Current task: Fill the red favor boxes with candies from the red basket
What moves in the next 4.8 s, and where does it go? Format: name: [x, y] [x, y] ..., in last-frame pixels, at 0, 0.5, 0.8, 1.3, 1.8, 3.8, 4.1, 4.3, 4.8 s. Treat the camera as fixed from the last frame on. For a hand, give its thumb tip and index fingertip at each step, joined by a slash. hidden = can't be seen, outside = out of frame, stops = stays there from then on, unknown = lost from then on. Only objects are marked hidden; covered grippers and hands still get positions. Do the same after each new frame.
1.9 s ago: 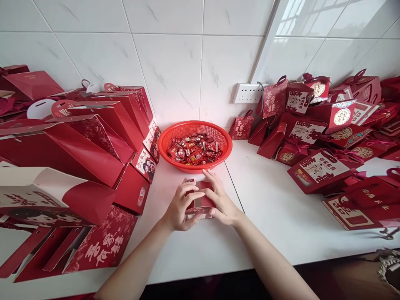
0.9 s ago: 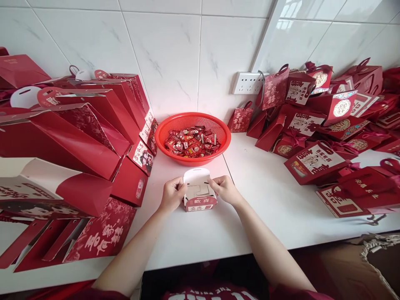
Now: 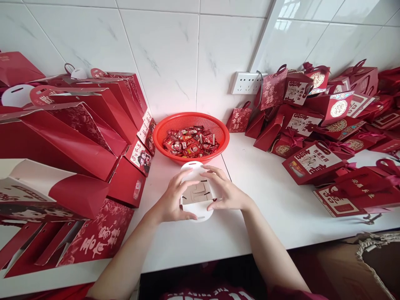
small red favor box with white characters: [197, 195] [198, 196] [199, 190] [196, 187] [196, 188] [200, 190] [199, 188] stops
left hand: [199, 220]/[198, 182] [201, 217]/[202, 180] [199, 208]/[191, 170] [195, 200]/[187, 167] [197, 205]/[190, 172] [181, 136]/[179, 128] [188, 136]/[183, 136] [188, 139]/[181, 138] [190, 130]/[187, 130]
right hand: [207, 212]/[201, 175] [208, 215]/[202, 174] [209, 203]/[203, 170] [209, 157]/[204, 155] [186, 163]/[184, 154] [211, 204]/[204, 174] [210, 203]/[201, 173] stops

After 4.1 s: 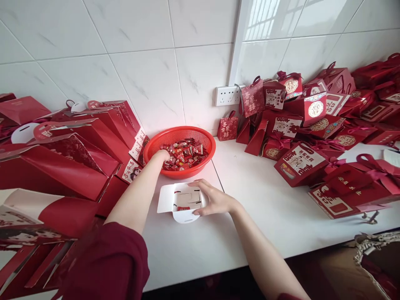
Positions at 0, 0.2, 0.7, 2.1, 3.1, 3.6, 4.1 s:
small red favor box with white characters: [186, 200] [187, 200] [187, 199] [187, 208] [187, 206] [187, 210] [184, 206]
red candy packet with gold print: hidden hidden hidden [212, 184] [184, 207] stops
left hand: [179, 150]/[174, 150] [179, 153]/[173, 152] [179, 144]/[177, 144] [174, 208]/[172, 195] [177, 200]/[180, 186] [162, 163]/[165, 159] [176, 153]/[175, 148]
right hand: [197, 215]/[189, 185] [196, 215]/[188, 185] [196, 215]/[188, 185] [216, 189]/[217, 195] [193, 219]/[187, 189] [196, 223]/[186, 190] [194, 223]/[184, 193]

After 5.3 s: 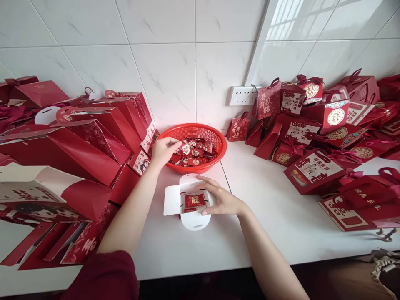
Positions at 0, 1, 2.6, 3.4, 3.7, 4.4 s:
small red favor box with white characters: [194, 203] [201, 205] [195, 198] [196, 194] [195, 194] [194, 200]
red wrapped candy: hidden [227, 167] [193, 198] hidden hidden hidden
left hand: [181, 144]/[181, 146] [202, 228]/[197, 190] unknown
right hand: [202, 216]/[194, 189] [229, 172]/[234, 169] [231, 175]/[222, 175] [199, 195]/[203, 169] [199, 198]/[207, 166] [200, 202]/[195, 192]

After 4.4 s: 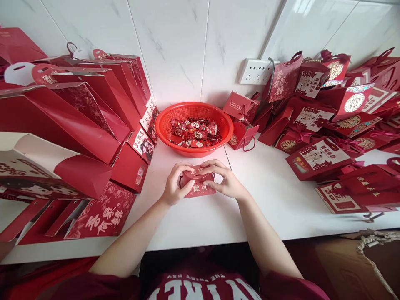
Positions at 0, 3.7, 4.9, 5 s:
plain red favor box with rounded flaps: hidden [255, 147] [202, 178] [200, 178]
left hand: [194, 181]/[193, 172] [204, 213]/[206, 211] [199, 189]/[195, 160] [195, 182]/[192, 162]
right hand: [205, 183]/[200, 173] [246, 153]/[244, 153] [211, 167]/[208, 161] [210, 169]/[205, 165]

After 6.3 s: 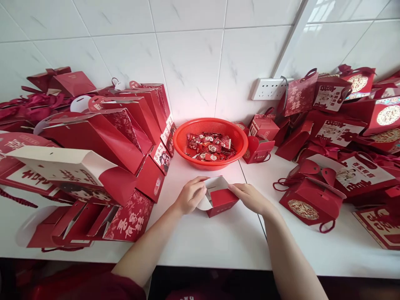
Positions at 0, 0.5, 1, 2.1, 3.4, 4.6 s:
left hand: [206, 189]/[210, 194] [207, 193]/[210, 172] [202, 184]/[209, 181] stops
right hand: [229, 184]/[231, 196] [230, 193]/[220, 177] [221, 182]/[215, 176] [219, 212]/[217, 209] [210, 157]/[207, 151] [217, 151]/[216, 150]

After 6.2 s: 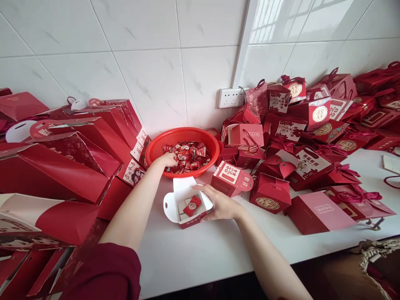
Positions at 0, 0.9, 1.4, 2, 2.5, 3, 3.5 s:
left hand: [180, 162]/[178, 160] [180, 152]/[182, 147] [185, 162]/[180, 161] [186, 159]/[183, 149] [175, 192]/[181, 187] [165, 193]/[180, 195] [166, 194]/[181, 194]
right hand: [204, 224]/[193, 188] [203, 226]/[191, 190] [203, 225]/[192, 189] [204, 224]/[192, 190] [200, 226]/[193, 192] [202, 159]/[194, 162] [187, 164]/[178, 161]

